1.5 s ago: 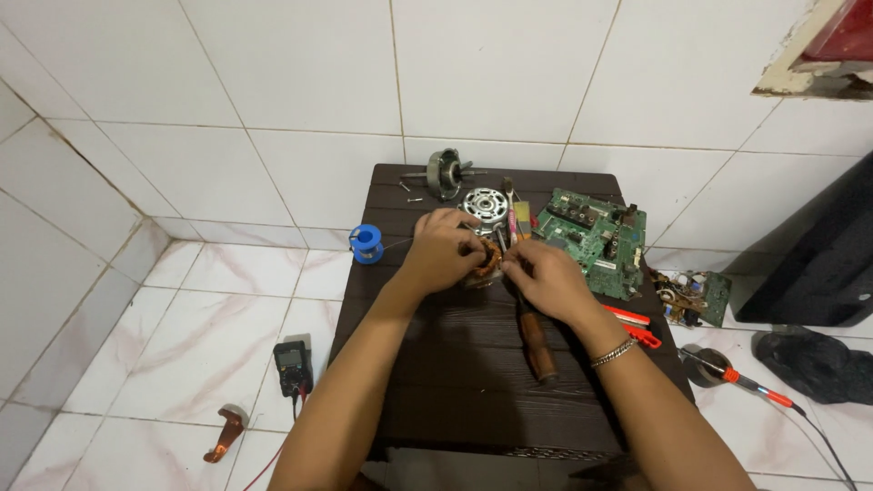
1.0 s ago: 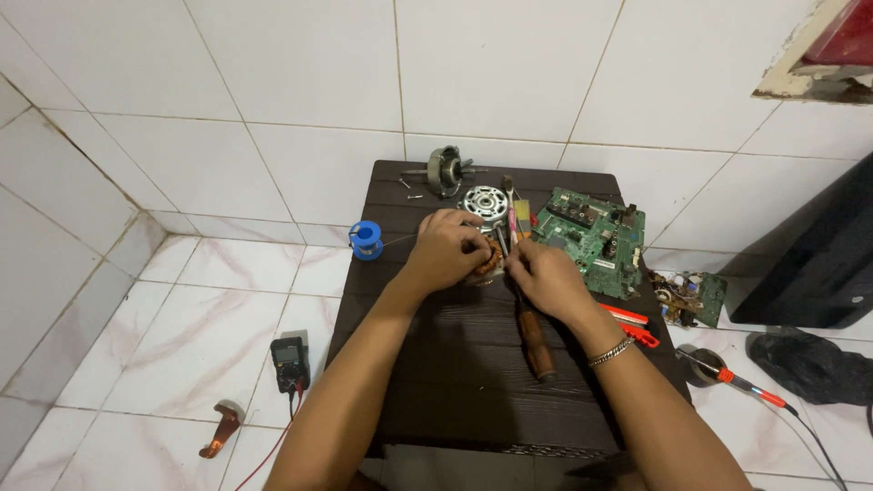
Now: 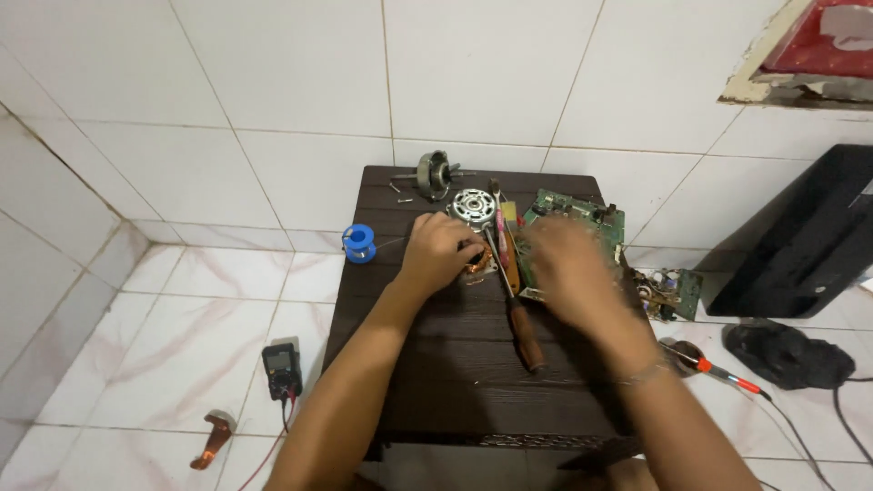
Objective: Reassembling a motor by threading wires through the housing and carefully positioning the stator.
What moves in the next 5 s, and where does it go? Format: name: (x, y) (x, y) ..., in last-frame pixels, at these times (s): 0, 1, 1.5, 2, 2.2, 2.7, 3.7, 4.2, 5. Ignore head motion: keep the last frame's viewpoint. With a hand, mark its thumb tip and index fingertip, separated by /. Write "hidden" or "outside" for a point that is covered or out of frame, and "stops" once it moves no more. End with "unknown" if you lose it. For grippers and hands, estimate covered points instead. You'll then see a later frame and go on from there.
copper-wound motor stator: (477, 261) (485, 266) (480, 262) (473, 267) (469, 273) (462, 268) (460, 240) (468, 245) (459, 244)
left hand: (483, 251)/(477, 245) (487, 265)/(484, 258) (486, 265)/(481, 255) (476, 273)/(460, 270) (470, 279)/(455, 272) (461, 282)/(452, 274) (462, 251)/(451, 247) (471, 221)/(462, 230) (453, 181)/(457, 183)
right hand: (533, 254)/(534, 233) (539, 233)/(536, 247) (538, 247)/(537, 254) (533, 263)/(532, 269) (533, 269)/(531, 276) (519, 286)/(518, 280) (482, 236)/(486, 246) (497, 161)/(483, 176) (464, 227)/(460, 231)

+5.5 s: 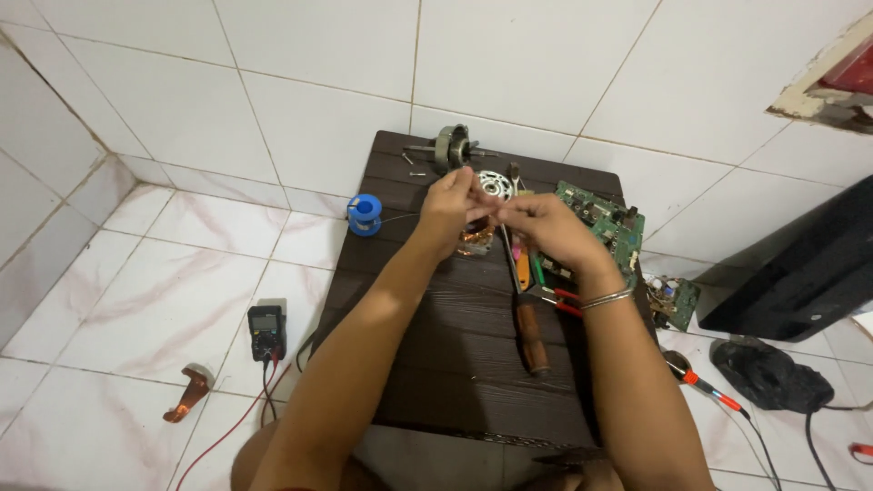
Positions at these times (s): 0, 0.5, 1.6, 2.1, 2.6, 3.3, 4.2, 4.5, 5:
left hand: (466, 167)/(480, 188) (515, 200)/(510, 206) (501, 185)/(501, 186) (495, 187)/(494, 190) (474, 182)/(473, 186) (471, 208)/(469, 211) stops
right hand: (502, 215)/(497, 226) (526, 180)/(519, 187) (506, 202)/(496, 200) (506, 205)/(498, 204) (509, 220)/(504, 222) (526, 204)/(521, 203) (524, 206)/(519, 205) (524, 207)/(520, 205) (514, 240)/(510, 234)

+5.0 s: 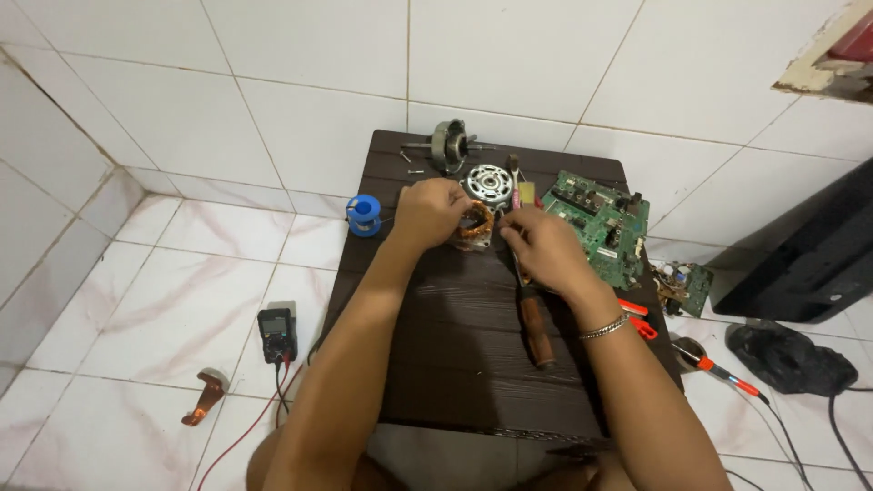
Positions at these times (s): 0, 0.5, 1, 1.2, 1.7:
left hand: (467, 203)/(463, 208) (468, 204)/(467, 205) (479, 191)/(478, 191) (483, 194)/(480, 194) (461, 188)/(461, 190)
right hand: (508, 234)/(504, 227) (504, 236)/(502, 232) (489, 221)/(492, 207) (493, 216)/(497, 219) (509, 219)/(511, 223)

